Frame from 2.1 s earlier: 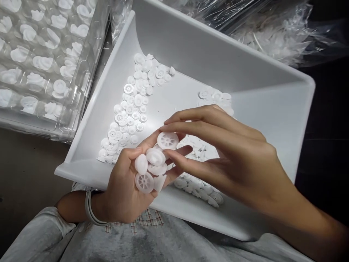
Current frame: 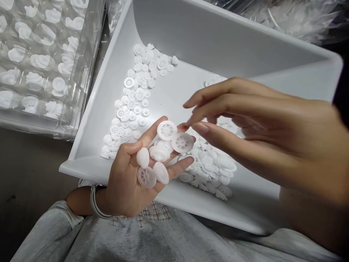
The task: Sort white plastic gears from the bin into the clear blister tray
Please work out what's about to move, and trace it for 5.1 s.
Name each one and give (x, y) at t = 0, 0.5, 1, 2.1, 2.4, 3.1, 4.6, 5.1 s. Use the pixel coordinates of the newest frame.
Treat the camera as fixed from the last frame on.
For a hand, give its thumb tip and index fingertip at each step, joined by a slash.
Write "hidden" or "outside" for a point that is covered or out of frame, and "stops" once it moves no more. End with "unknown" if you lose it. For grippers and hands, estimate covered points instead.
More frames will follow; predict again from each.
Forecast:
handful of white plastic gears: (159, 154) (162, 159) (161, 157) (164, 166) (169, 160) (164, 158) (164, 153) (157, 147)
white plastic gear: (183, 143) (217, 96) (246, 108) hidden hidden hidden hidden hidden
white plastic gear: hidden hidden hidden hidden hidden (164, 161) (178, 162) (210, 134)
left hand: (146, 136)/(165, 116) (148, 138)/(165, 116) (148, 138)/(162, 116) (149, 136)/(179, 122) (154, 138)/(177, 119) (151, 137)/(171, 119) (143, 135)/(161, 116) (138, 133)/(152, 113)
right hand: (191, 127)/(190, 130) (230, 88)/(223, 95) (245, 93)/(256, 106) (170, 146)/(171, 141) (177, 130)/(182, 136) (180, 161)/(172, 157) (202, 164)/(186, 162) unknown

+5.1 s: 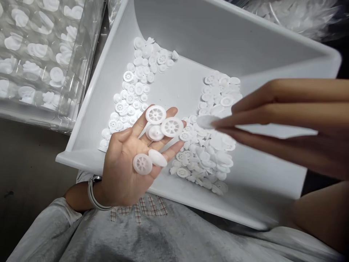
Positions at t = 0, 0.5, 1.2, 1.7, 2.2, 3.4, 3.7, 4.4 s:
handful of white plastic gears: (155, 138) (156, 138) (155, 135) (153, 136) (161, 143) (161, 145) (166, 143) (166, 141)
white plastic gear: (208, 126) (231, 109) hidden hidden hidden hidden hidden hidden
left hand: (137, 123)/(151, 105) (151, 146)/(155, 105) (141, 131)/(150, 101) (141, 132)/(147, 101) (153, 133)/(163, 107) (151, 127)/(176, 111) (151, 128)/(173, 111) (147, 125)/(170, 110)

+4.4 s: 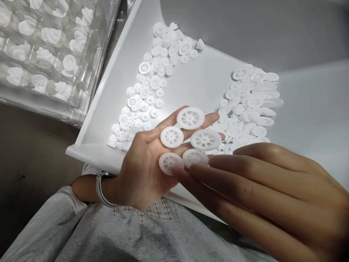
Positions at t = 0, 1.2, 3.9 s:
handful of white plastic gears: (187, 142) (184, 138) (174, 141)
left hand: (167, 123)/(194, 106) (184, 161)/(192, 102) (169, 152)/(170, 95)
right hand: (192, 190)/(187, 191) (218, 161)/(204, 145) (192, 116)/(193, 122)

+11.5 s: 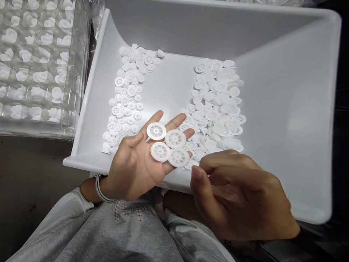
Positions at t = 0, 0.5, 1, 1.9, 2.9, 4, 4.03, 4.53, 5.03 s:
handful of white plastic gears: (167, 145) (164, 143) (214, 183) (197, 192) (182, 190) (175, 189) (176, 190) (126, 177) (118, 154)

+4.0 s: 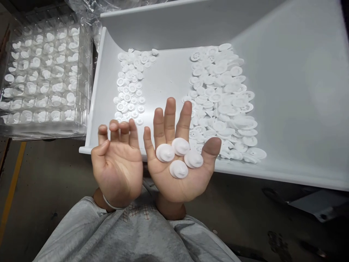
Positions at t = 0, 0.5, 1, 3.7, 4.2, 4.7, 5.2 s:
handful of white plastic gears: (179, 156) (133, 151) (124, 130) hidden hidden hidden hidden
left hand: (108, 138)/(104, 133) (132, 124)/(144, 132) (127, 100)/(124, 107) outside outside (63, 23)/outside (30, 121)/(40, 103)
right hand: (218, 134)/(191, 101) (124, 136)/(110, 121) (126, 115)/(126, 94) unknown

